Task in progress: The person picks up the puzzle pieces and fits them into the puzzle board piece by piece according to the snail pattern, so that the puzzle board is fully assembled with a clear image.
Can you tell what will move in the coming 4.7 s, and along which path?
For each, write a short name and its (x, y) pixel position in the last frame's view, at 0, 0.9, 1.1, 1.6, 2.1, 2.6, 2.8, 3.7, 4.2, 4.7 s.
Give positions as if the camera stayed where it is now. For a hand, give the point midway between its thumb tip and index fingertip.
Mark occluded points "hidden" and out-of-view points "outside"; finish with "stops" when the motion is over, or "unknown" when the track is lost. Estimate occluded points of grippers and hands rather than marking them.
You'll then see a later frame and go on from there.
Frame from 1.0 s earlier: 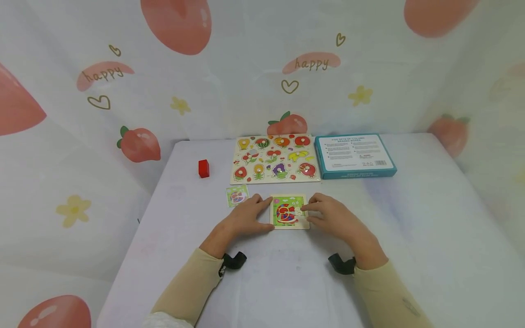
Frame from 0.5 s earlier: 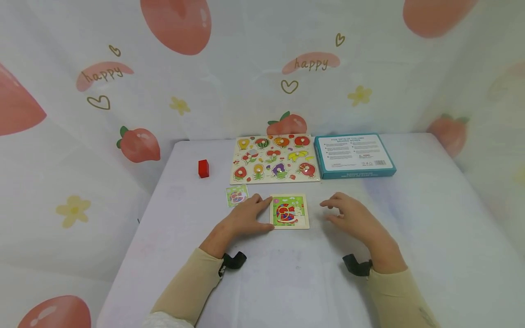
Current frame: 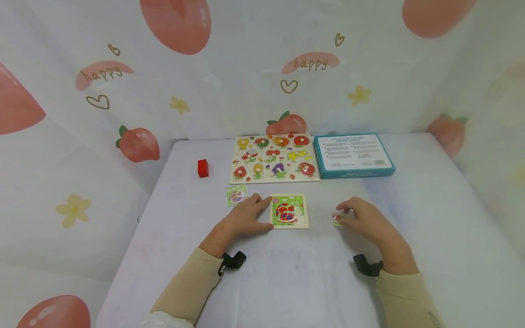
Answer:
small snail puzzle piece: (337, 220) (337, 218) (340, 214) (341, 204) (330, 195) (315, 195) (310, 201) (301, 217) (301, 218) hidden
right hand: (337, 218) (340, 222) (342, 218) (343, 208) (331, 199) (317, 200) (310, 204) (300, 223) (298, 225) unknown

